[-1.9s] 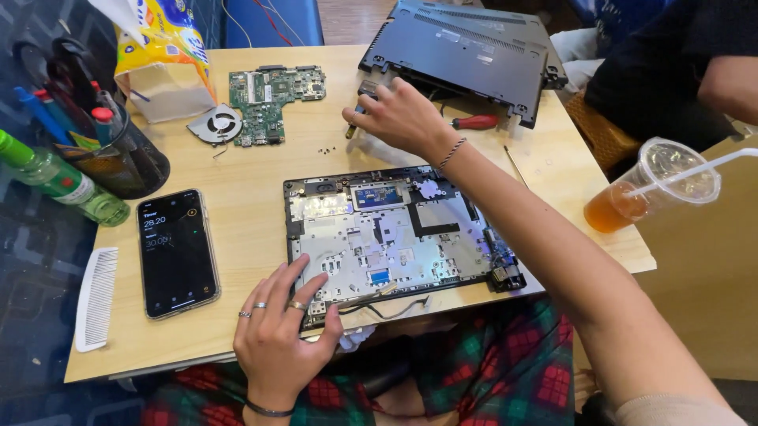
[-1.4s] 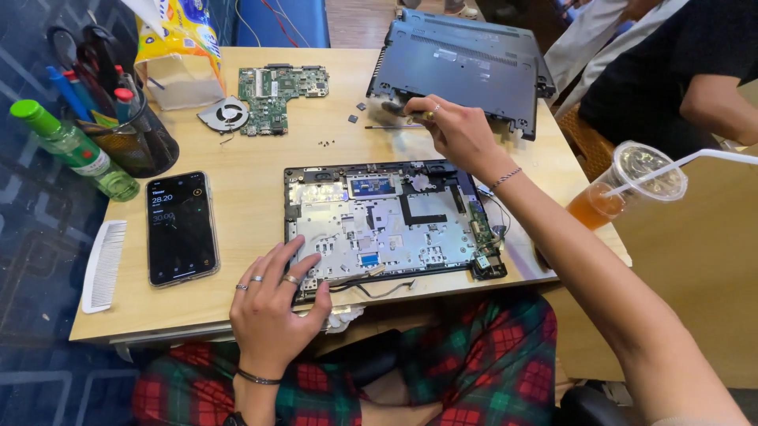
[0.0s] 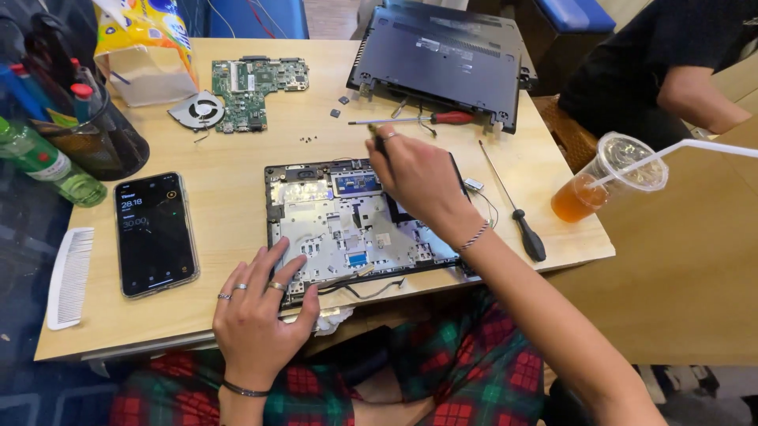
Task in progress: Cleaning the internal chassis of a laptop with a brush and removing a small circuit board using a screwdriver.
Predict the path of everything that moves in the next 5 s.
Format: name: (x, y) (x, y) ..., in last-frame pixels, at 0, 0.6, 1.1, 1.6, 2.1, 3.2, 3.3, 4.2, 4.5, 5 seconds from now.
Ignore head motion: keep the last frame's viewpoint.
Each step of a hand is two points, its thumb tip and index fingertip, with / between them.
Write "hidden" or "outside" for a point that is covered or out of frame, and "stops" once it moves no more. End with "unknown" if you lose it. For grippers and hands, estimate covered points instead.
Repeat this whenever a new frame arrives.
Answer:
black-handled brush with fluffy white bristles: (381, 142) (446, 102) (409, 128) (289, 154) (489, 124) (410, 141) (443, 134) (293, 157) (308, 217) (302, 156)
left hand: (311, 284)/(305, 260) (312, 284)/(306, 260) (310, 284)/(304, 261) (308, 283)/(304, 261) (312, 282)/(306, 259) (311, 283)/(307, 259) (311, 284)/(306, 260) (309, 282)/(304, 260) (328, 297)/(264, 236) (325, 299)/(238, 235)
right hand: (371, 148)/(377, 136) (453, 71)/(452, 81) (398, 132)/(397, 113) (279, 126)/(282, 132) (494, 96)/(495, 108) (401, 121)/(402, 140) (433, 117)/(443, 132) (284, 141)/(285, 145) (316, 221)/(306, 216) (292, 145)/(298, 146)

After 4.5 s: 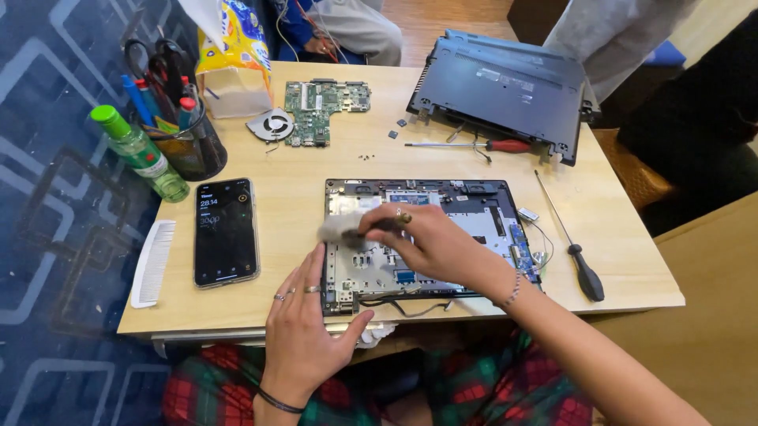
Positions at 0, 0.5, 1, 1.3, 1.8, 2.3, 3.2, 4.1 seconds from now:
black-handled brush with fluffy white bristles: (367, 232) (362, 175) (352, 255) (362, 235) (373, 249) (354, 256) (457, 255) (455, 261)
left hand: (371, 311)/(319, 245) (368, 313)/(297, 242) (371, 312)/(289, 240) (367, 311)/(291, 238) (365, 306)/(299, 234) (374, 306)/(303, 236) (366, 300)/(341, 261) (367, 300)/(342, 262)
right hand: (372, 237)/(363, 231) (354, 163)/(358, 164) (337, 274)/(341, 271) (345, 237)/(357, 235) (356, 263)/(366, 259) (351, 270)/(353, 266) (451, 266)/(449, 272) (453, 273)/(448, 278)

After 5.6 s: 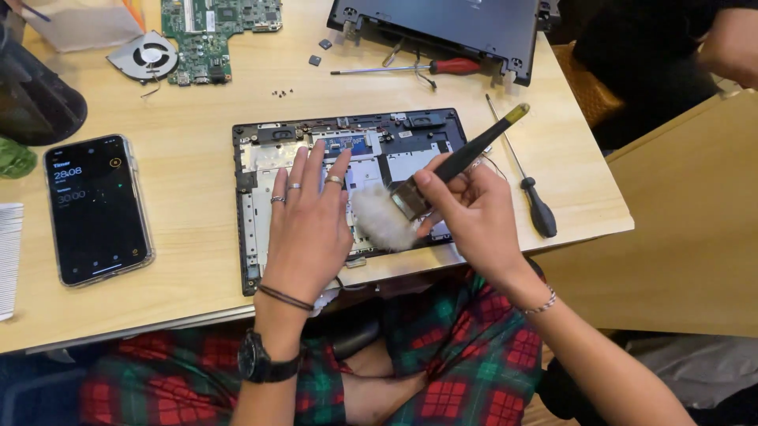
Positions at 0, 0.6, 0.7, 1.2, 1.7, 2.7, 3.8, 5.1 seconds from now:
black-handled brush with fluffy white bristles: (436, 179) (389, 215) (375, 254) (481, 208) (579, 241) (621, 244) (632, 199) (576, 160)
small wireless card with thin wires: (480, 143) (480, 143) (480, 143) (480, 143) (480, 143) (480, 143) (433, 160) (357, 169)
left hand: (338, 197)/(347, 152) (324, 207)/(356, 162) (323, 204)/(356, 163) (335, 195)/(357, 164) (474, 238)/(455, 184) (500, 224)/(476, 194) (481, 190)/(481, 195) (383, 190)/(399, 178)
right hand: (418, 178)/(422, 181) (376, 217)/(375, 212) (384, 248)/(360, 233) (476, 211)/(464, 206) (569, 246)/(576, 240) (607, 245)/(618, 242) (627, 192)/(635, 185) (577, 178)/(585, 155)

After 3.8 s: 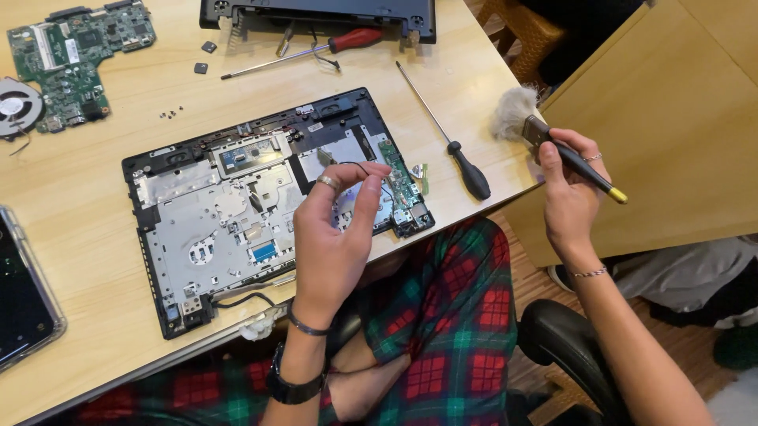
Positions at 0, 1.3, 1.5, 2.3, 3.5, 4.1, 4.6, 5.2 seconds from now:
black-handled brush with fluffy white bristles: (554, 146) (494, 117) (490, 118) (518, 115) (585, 139) (539, 104) (524, 101) (490, 103)
small wireless card with thin wires: (324, 157) (255, 182) (256, 182) (307, 164) stops
left hand: (375, 180)/(382, 183) (279, 201)/(302, 182) (278, 206)/(295, 183) (342, 185)/(355, 176) (349, 199)/(360, 193) (352, 200)/(364, 193) stops
right hand: (548, 140)/(555, 130) (498, 136)/(502, 110) (509, 146)/(503, 128) (530, 137)/(537, 139) (631, 100)/(634, 109) (553, 118)/(556, 110) (545, 125)/(548, 109) (465, 191)/(486, 175)

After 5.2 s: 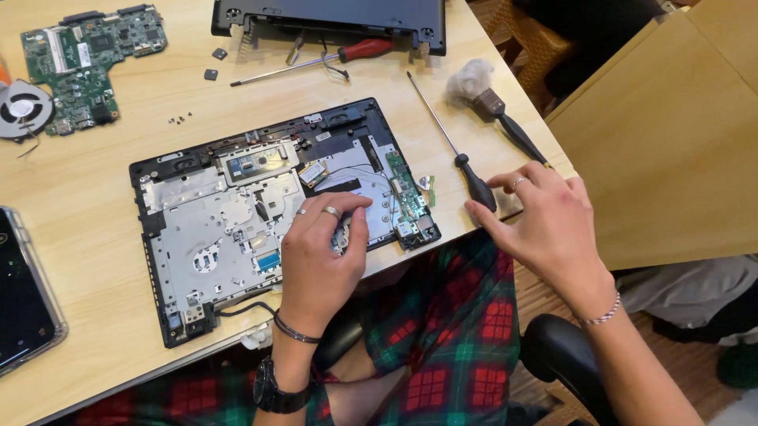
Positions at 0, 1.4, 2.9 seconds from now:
long black-handled screwdriver: (461, 160) (496, 121) (494, 121)
right hand: (471, 205)/(493, 190) (565, 107)/(582, 84) (563, 111)/(579, 85)

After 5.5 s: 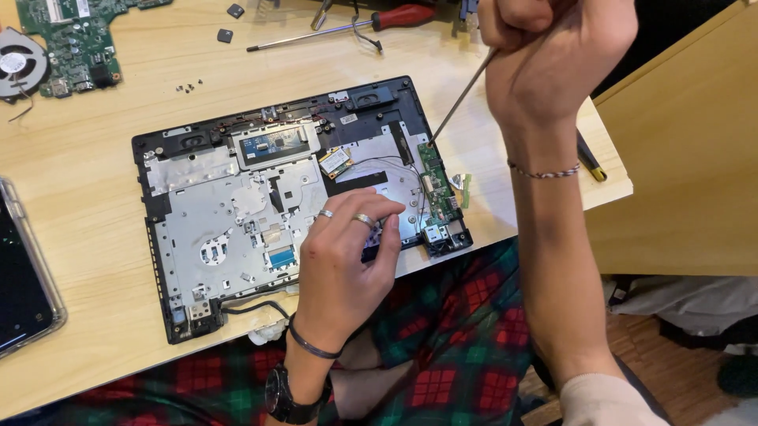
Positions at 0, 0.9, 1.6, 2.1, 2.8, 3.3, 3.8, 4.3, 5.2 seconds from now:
long black-handled screwdriver: hidden (490, 71) (478, 40) (519, 21) (509, 55) (511, 43) (488, 24) (515, 59) (584, 149)
left hand: (394, 218)/(401, 213) (395, 217)/(404, 212) (463, 112)/(459, 128) (460, 96)/(465, 97) (466, 122)/(471, 111) (461, 120)/(463, 118) (459, 115)/(444, 117) (480, 130)/(455, 124) (453, 144)/(466, 141)

